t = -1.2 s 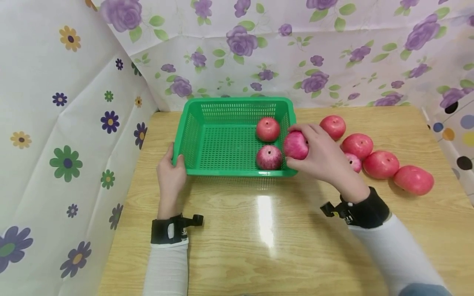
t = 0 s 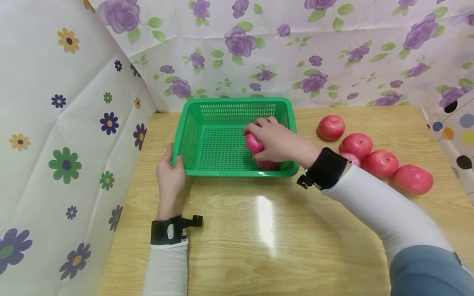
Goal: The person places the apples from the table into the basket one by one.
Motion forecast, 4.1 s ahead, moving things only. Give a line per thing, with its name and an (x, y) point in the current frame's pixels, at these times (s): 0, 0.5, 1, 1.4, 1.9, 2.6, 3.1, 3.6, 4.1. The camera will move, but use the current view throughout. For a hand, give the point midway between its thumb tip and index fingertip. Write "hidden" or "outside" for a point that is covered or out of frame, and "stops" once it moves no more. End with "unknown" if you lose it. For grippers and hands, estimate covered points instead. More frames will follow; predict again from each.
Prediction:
pink-red streaked apple: (256, 142) (246, 141) (242, 141) (242, 144) (241, 146) (242, 146) (241, 145) (248, 144) (248, 144)
right hand: (246, 146) (237, 144) (234, 144) (234, 147) (235, 147) (236, 145) (234, 143) (235, 133) (269, 126)

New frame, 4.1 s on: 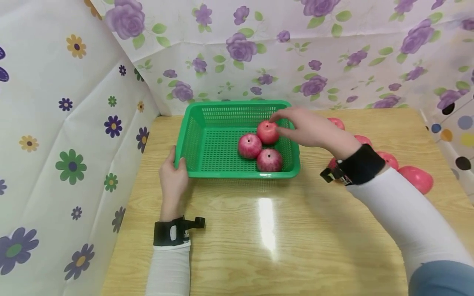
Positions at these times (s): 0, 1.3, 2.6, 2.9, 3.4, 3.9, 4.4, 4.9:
red apple: (416, 179) (416, 179) (409, 179) (407, 181) (407, 183) (410, 183) (414, 182) (420, 174)
right hand: (269, 128) (386, 148) (396, 173) (393, 177) (395, 179) (395, 177) (399, 175) (405, 168)

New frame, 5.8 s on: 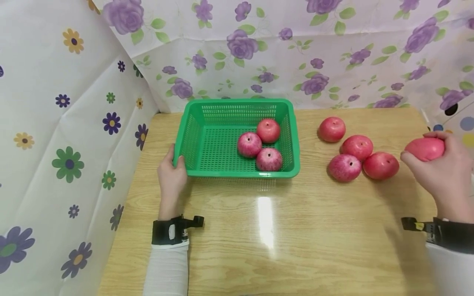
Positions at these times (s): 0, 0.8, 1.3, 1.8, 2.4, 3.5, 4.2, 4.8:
red apple: (424, 150) (351, 123) (307, 118) (279, 110) (253, 108) (238, 116) (235, 124) (235, 128)
right hand: (408, 144) (337, 118) (294, 117) (269, 113) (245, 109) (229, 119) (229, 125) (229, 126)

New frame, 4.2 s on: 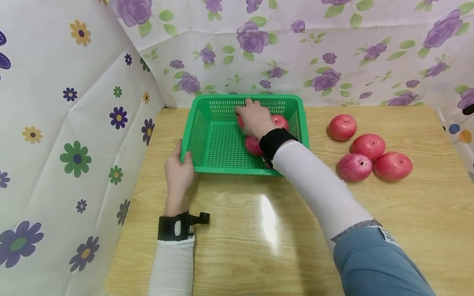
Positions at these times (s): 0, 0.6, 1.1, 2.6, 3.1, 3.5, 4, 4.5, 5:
right hand: (237, 121) (236, 123) (237, 123) (271, 108) (338, 119) (373, 126) (383, 149) (377, 160) (376, 162)

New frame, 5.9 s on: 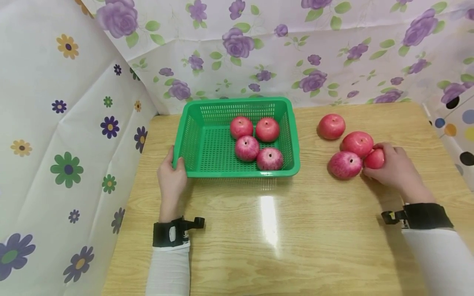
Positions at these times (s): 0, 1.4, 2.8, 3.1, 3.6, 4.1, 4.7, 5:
red apple: (376, 159) (384, 161) (343, 140) (309, 142) (255, 152) (232, 154) (224, 157) (221, 157)
right hand: (362, 159) (369, 157) (330, 134) (298, 133) (244, 146) (223, 151) (216, 158) (213, 160)

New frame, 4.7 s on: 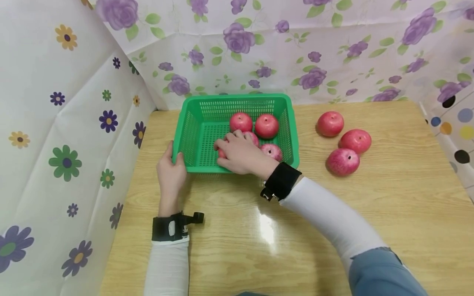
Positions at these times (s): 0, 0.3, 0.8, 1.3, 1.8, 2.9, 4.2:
right hand: (215, 154) (213, 156) (211, 156) (210, 154) (210, 154) (221, 158) (302, 131)

